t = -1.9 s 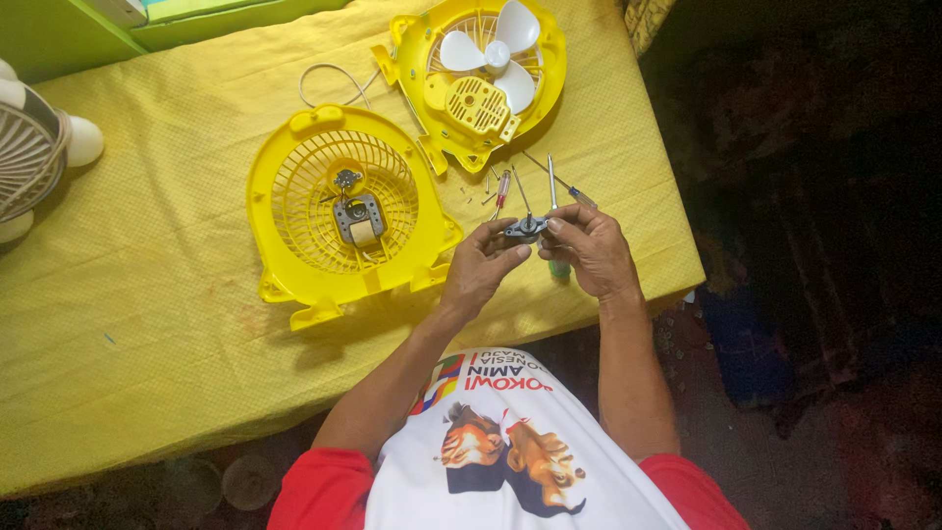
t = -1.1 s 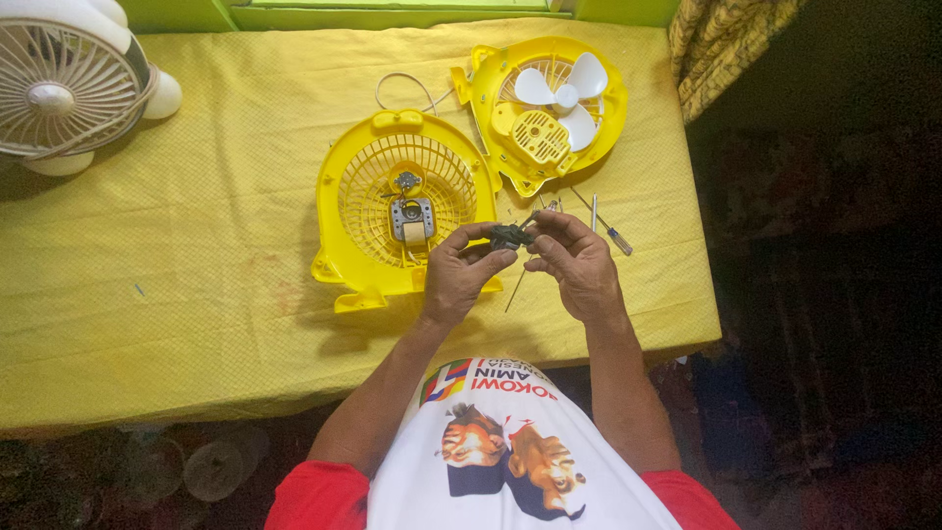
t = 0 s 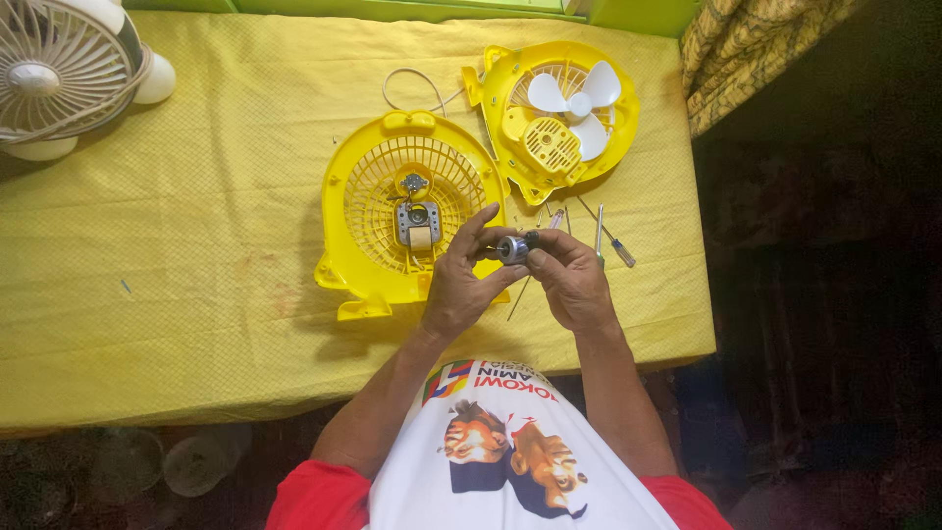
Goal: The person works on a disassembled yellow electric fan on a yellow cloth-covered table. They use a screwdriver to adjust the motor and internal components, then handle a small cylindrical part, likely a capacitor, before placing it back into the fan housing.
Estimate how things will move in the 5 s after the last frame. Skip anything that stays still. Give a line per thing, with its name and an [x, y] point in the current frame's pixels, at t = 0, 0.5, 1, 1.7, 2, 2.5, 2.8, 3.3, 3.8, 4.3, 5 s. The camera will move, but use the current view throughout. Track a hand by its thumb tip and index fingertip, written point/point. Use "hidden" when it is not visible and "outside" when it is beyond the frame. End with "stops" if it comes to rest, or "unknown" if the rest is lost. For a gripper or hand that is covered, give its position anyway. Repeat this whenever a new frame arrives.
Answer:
left hand: [523, 274]/[494, 208] [516, 258]/[496, 220] [518, 263]/[493, 213] [498, 243]/[485, 202] [508, 261]/[488, 206] [505, 261]/[495, 208] [502, 258]/[486, 204] [492, 243]/[473, 199] [487, 237]/[473, 202] [493, 246]/[490, 216] [496, 253]/[485, 213]
right hand: [536, 255]/[527, 239] [543, 251]/[532, 239] [544, 252]/[534, 239] [524, 261]/[522, 244] [523, 262]/[522, 242] [518, 274]/[522, 249] [516, 276]/[521, 255] [519, 270]/[525, 246] [526, 271]/[529, 247] [507, 281]/[514, 260] [522, 263]/[528, 238]

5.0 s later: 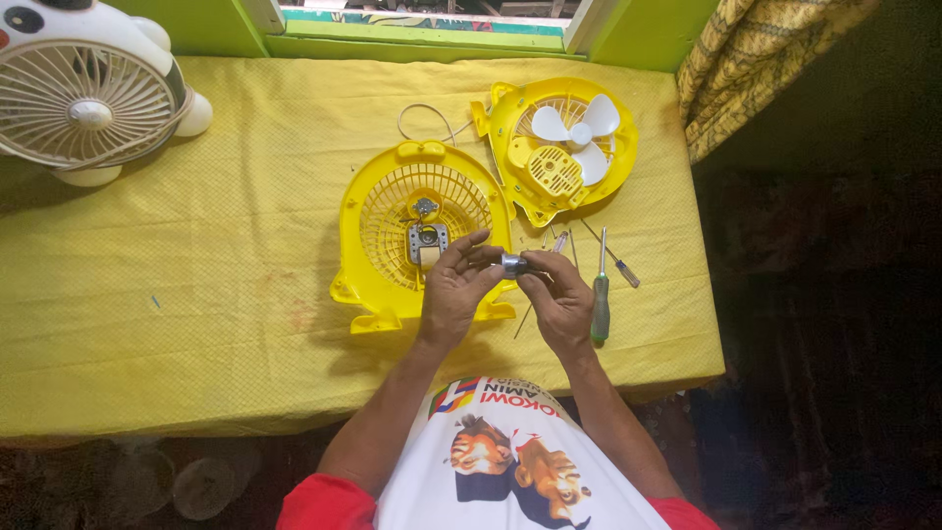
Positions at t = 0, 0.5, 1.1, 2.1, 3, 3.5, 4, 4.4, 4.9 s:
metal motor rotor with shaft and bracket: [512, 265] [478, 259] [430, 220] [424, 230] [426, 230] [427, 229] [427, 235] [423, 230] [422, 228]
left hand: [498, 270]/[488, 233] [465, 256]/[473, 241] [412, 215]/[421, 214] [409, 226]/[404, 211] [412, 225]/[407, 209] [414, 229]/[413, 222] [412, 232]/[416, 226] [412, 248]/[417, 231] [408, 240]/[414, 229]
right hand: [523, 280]/[528, 256] [498, 271]/[495, 252] [446, 219]/[441, 212] [439, 225]/[434, 221] [440, 227]/[436, 226] [440, 226]/[438, 222] [439, 231]/[441, 224] [429, 228]/[426, 218] [420, 229]/[422, 220]

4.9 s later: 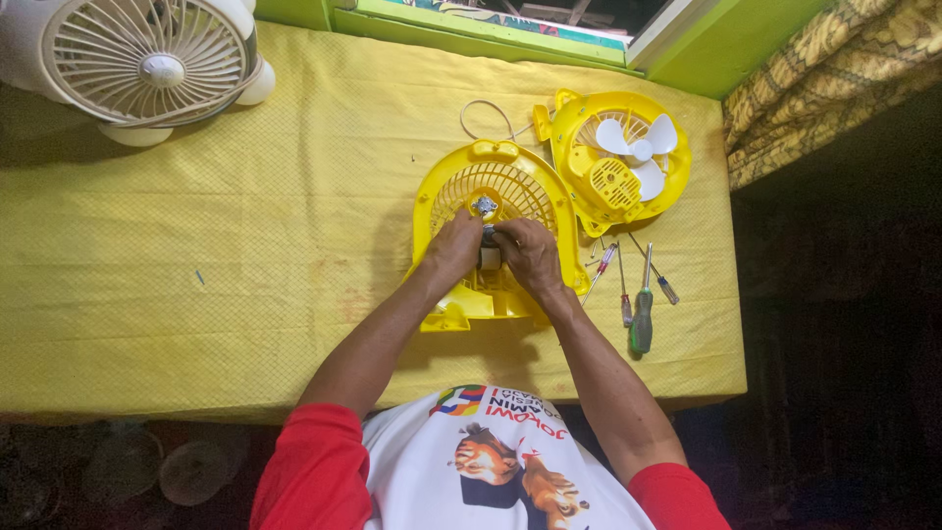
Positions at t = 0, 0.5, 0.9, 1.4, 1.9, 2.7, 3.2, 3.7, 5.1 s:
left hand: [469, 243]/[475, 232] [471, 244]/[476, 231] [473, 244]/[476, 229] [474, 249]/[476, 234] [477, 231]/[476, 231] [475, 236]/[477, 233] [474, 242]/[478, 232] [473, 235]/[475, 233] [481, 235]/[479, 211]

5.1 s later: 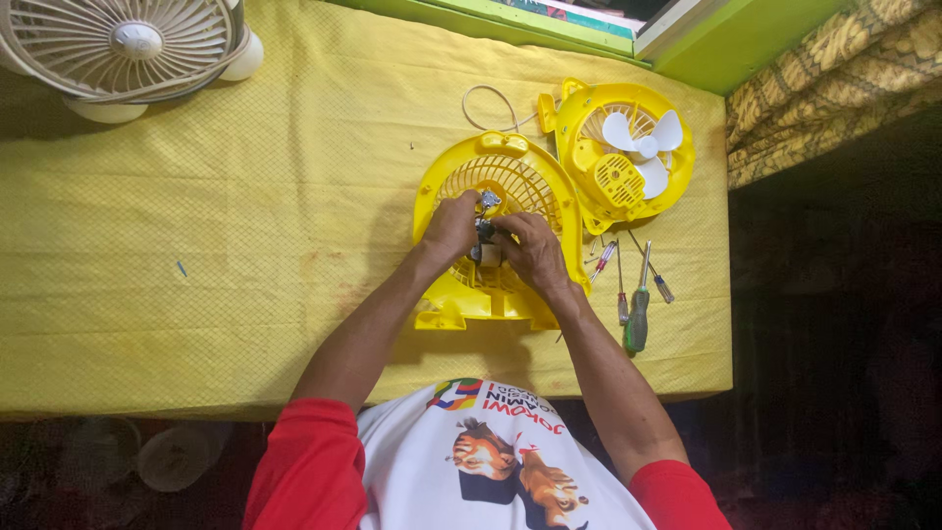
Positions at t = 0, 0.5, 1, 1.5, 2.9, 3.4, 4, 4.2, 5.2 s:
left hand: [478, 225]/[477, 199] [476, 227]/[478, 203] [473, 222]/[474, 205] [477, 221]/[477, 211] [476, 226]/[476, 221] [475, 231]/[476, 221] [476, 224]/[476, 219] [473, 230]/[477, 221] [473, 241]/[462, 224]

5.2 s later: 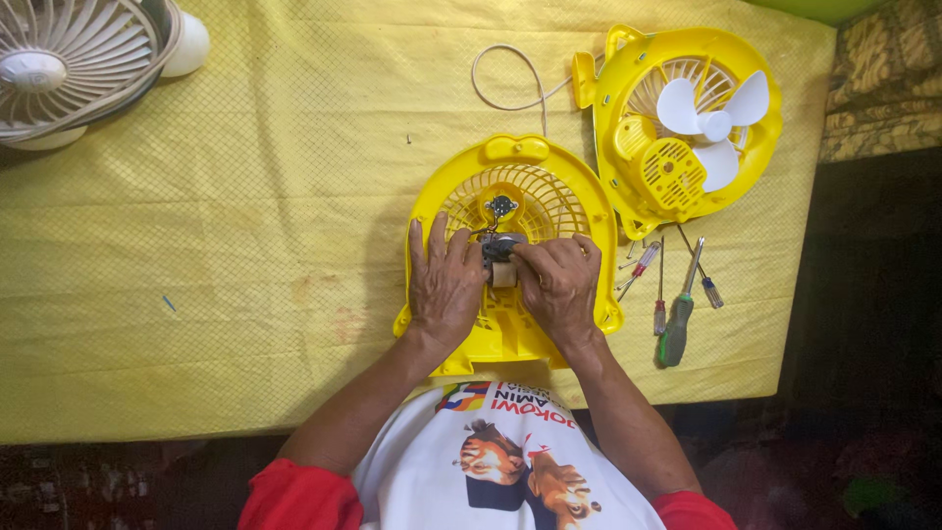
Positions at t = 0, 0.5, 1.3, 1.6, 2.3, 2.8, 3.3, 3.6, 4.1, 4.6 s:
metal motor rotor with shaft and bracket: [500, 247] [508, 249] [514, 254] [514, 256] [508, 257] [503, 269] [498, 260] stops
left hand: [485, 270]/[472, 248] [490, 268]/[485, 242] [503, 264]/[503, 248] [503, 268]/[508, 244] [498, 270]/[502, 250] [477, 256]/[488, 241] [473, 243]/[484, 233] stops
right hand: [516, 257]/[520, 250] [555, 259]/[559, 243] [575, 274]/[579, 259] [573, 270]/[575, 256] [572, 279]/[567, 265] [528, 290]/[522, 279] [519, 277]/[519, 276] stops

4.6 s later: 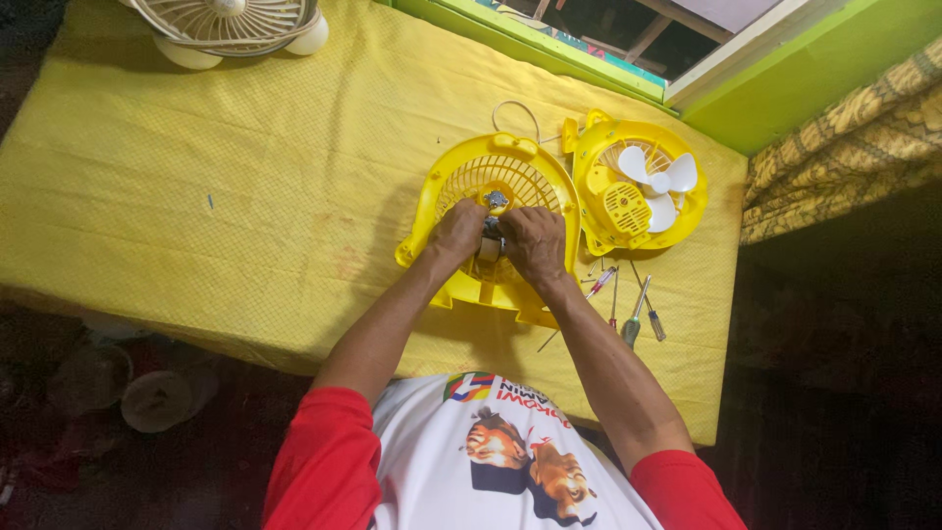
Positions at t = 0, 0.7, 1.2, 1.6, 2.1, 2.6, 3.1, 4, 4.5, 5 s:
right hand: [501, 226]/[504, 222] [501, 224]/[505, 221] [500, 225]/[504, 224] [505, 229]/[503, 214] [504, 223]/[505, 220] [503, 224]/[506, 221] [503, 229]/[500, 220] [500, 228]/[508, 226] [518, 235]/[513, 232] [513, 236]/[513, 232]

